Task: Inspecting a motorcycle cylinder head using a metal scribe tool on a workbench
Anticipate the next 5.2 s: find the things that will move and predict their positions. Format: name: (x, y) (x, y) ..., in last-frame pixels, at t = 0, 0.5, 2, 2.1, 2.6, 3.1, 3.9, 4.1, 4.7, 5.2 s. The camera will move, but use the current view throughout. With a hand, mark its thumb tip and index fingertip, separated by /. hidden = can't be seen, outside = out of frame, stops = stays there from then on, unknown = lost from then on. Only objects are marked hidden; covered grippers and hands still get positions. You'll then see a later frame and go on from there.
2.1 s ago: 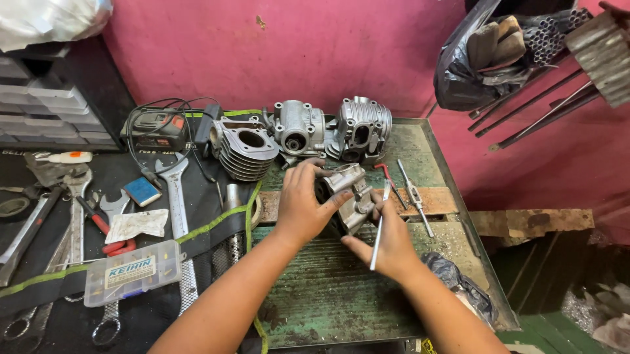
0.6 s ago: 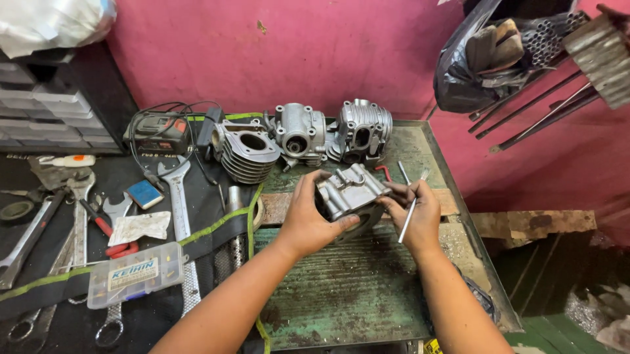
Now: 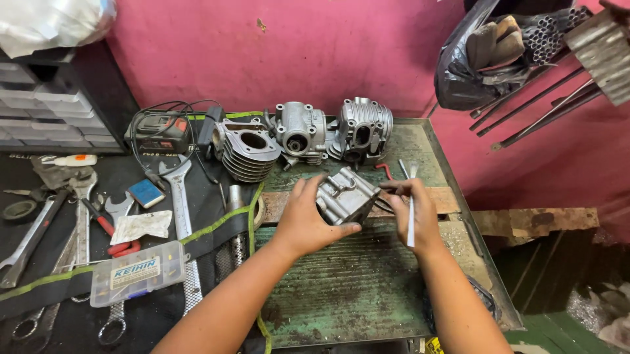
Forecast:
long metal scribe tool: (411, 209) (397, 232) (393, 210) (388, 212) (390, 213) (389, 221) (382, 228) (388, 216) (385, 221) (386, 212)
left hand: (355, 230)/(326, 175) (356, 237)/(330, 173) (361, 248)/(328, 181) (361, 247)/(328, 181) (363, 245)/(328, 182) (357, 249)/(328, 182) (352, 249)/(330, 181) stops
right hand: (392, 194)/(397, 194) (375, 216)/(367, 208) (368, 198)/(362, 205) (364, 198)/(360, 205) (368, 197)/(360, 201) (360, 205)/(355, 212) (351, 221)/(342, 216) (360, 209)/(352, 205) (352, 215)/(342, 211) (351, 211)/(346, 206)

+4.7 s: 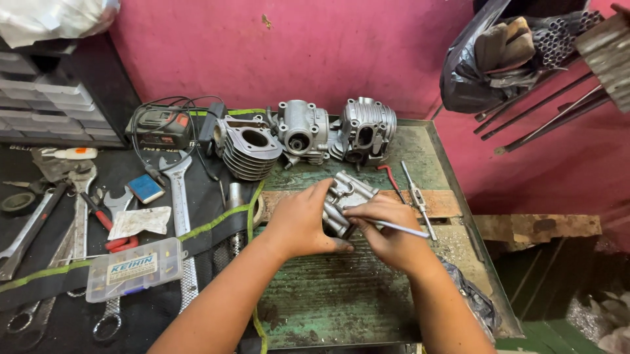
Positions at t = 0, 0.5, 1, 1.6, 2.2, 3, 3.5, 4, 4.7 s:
long metal scribe tool: (386, 223) (387, 214) (388, 204) (380, 218) (391, 201) (376, 229) (384, 224) (386, 228) (400, 208)
right hand: (353, 217)/(343, 213) (352, 212)/(347, 208) (359, 201)/(356, 199) (349, 208)/(343, 208) (364, 205)/(356, 204) (351, 206)/(347, 204) (355, 205)/(352, 201) (357, 209)/(352, 207) (364, 196)/(358, 199)

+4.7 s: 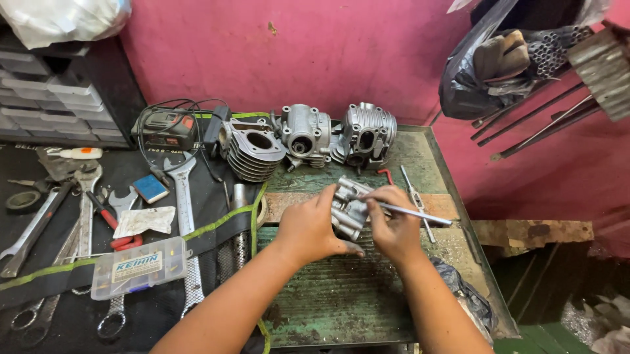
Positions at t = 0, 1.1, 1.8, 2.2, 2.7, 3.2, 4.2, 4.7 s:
long metal scribe tool: (402, 210) (413, 209) (410, 212) (406, 217) (407, 212) (408, 209) (407, 232) (408, 230)
left hand: (362, 253)/(335, 188) (366, 254)/(347, 190) (363, 253)/(349, 197) (363, 251)/(348, 201) (363, 251)/(348, 201) (362, 251)/(347, 200) (348, 248)/(346, 198) (348, 248)/(349, 200)
right hand: (367, 198)/(361, 201) (382, 203)/(377, 205) (376, 210)/(372, 215) (373, 212)/(369, 216) (374, 209)/(368, 213) (374, 209)/(370, 211) (371, 222)/(362, 220) (371, 223)/(365, 220)

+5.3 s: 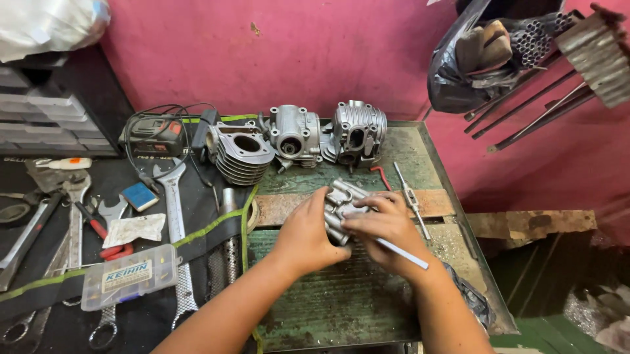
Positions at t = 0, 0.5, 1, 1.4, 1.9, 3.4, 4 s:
long metal scribe tool: (389, 246) (390, 239) (390, 241) (390, 234) (386, 234) stops
left hand: (352, 249)/(330, 191) (334, 253)/(340, 190) (345, 251)/(342, 191) (342, 253)/(343, 193) stops

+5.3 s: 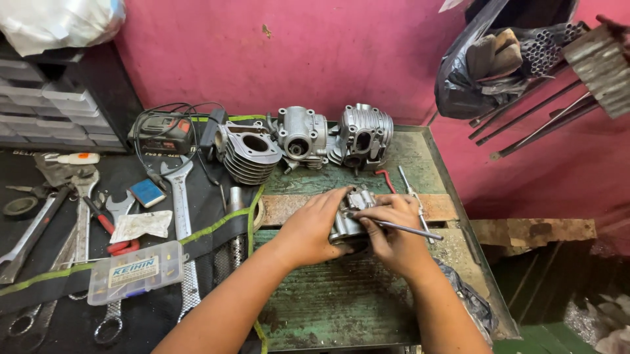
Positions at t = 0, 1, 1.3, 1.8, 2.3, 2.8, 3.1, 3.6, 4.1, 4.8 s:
silver aluminium engine cylinder block: (351, 216) (358, 221) (358, 220) (367, 226) (372, 228) (353, 211) (357, 212) (357, 209) (360, 223) (358, 239)
long metal scribe tool: (397, 226) (435, 232) (421, 233) (447, 232) (455, 233) (443, 225) (414, 212) (403, 212) (409, 207) (399, 216)
left hand: (345, 253)/(347, 189) (352, 255)/(344, 188) (356, 253)/(343, 188) (347, 254)/(358, 203) (352, 250)/(357, 212) (333, 239)/(344, 193) (351, 239)/(348, 187) (362, 240)/(335, 186) (365, 221)/(336, 191) (357, 245)/(351, 201)
right hand: (363, 219)/(358, 217) (404, 201)/(398, 199) (392, 206)/(385, 199) (428, 199)/(425, 188) (437, 205)/(429, 191) (410, 199)/(398, 195) (399, 188)/(386, 191) (391, 195)/(381, 201) (384, 196)/(382, 197) (379, 199)/(378, 204)

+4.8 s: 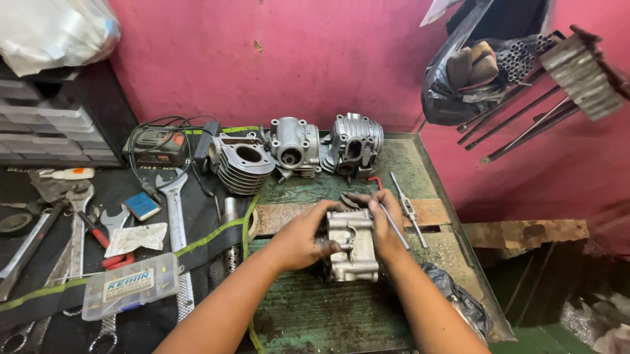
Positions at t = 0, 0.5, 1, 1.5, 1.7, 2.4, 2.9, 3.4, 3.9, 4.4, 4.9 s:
silver aluminium engine cylinder block: (349, 244) (345, 238) (347, 225) (349, 222) (351, 223) (348, 218) (346, 218) (344, 213) (345, 215) stops
long metal scribe tool: (389, 219) (388, 216) (390, 211) (399, 219) (431, 225) (412, 221) (407, 222) (385, 239) (391, 235) (400, 228) (392, 241)
left hand: (348, 249)/(342, 206) (347, 243)/(330, 203) (360, 246)/(323, 192) (346, 263)/(345, 200) (346, 259)/(344, 198) (348, 244)/(334, 202) (344, 247)/(333, 185) (338, 241)/(325, 184) (341, 243)/(322, 188) (348, 244)/(317, 196) (349, 256)/(326, 196)
right hand: (368, 204)/(368, 209) (362, 208)/(365, 227) (362, 205)/(373, 215) (382, 196)/(370, 197) (403, 204)/(381, 205) (376, 220)/(372, 219) (371, 217)/(367, 213) (351, 228)/(350, 227) (357, 227)/(356, 228) (364, 221)/(361, 223) (358, 229)/(353, 227)

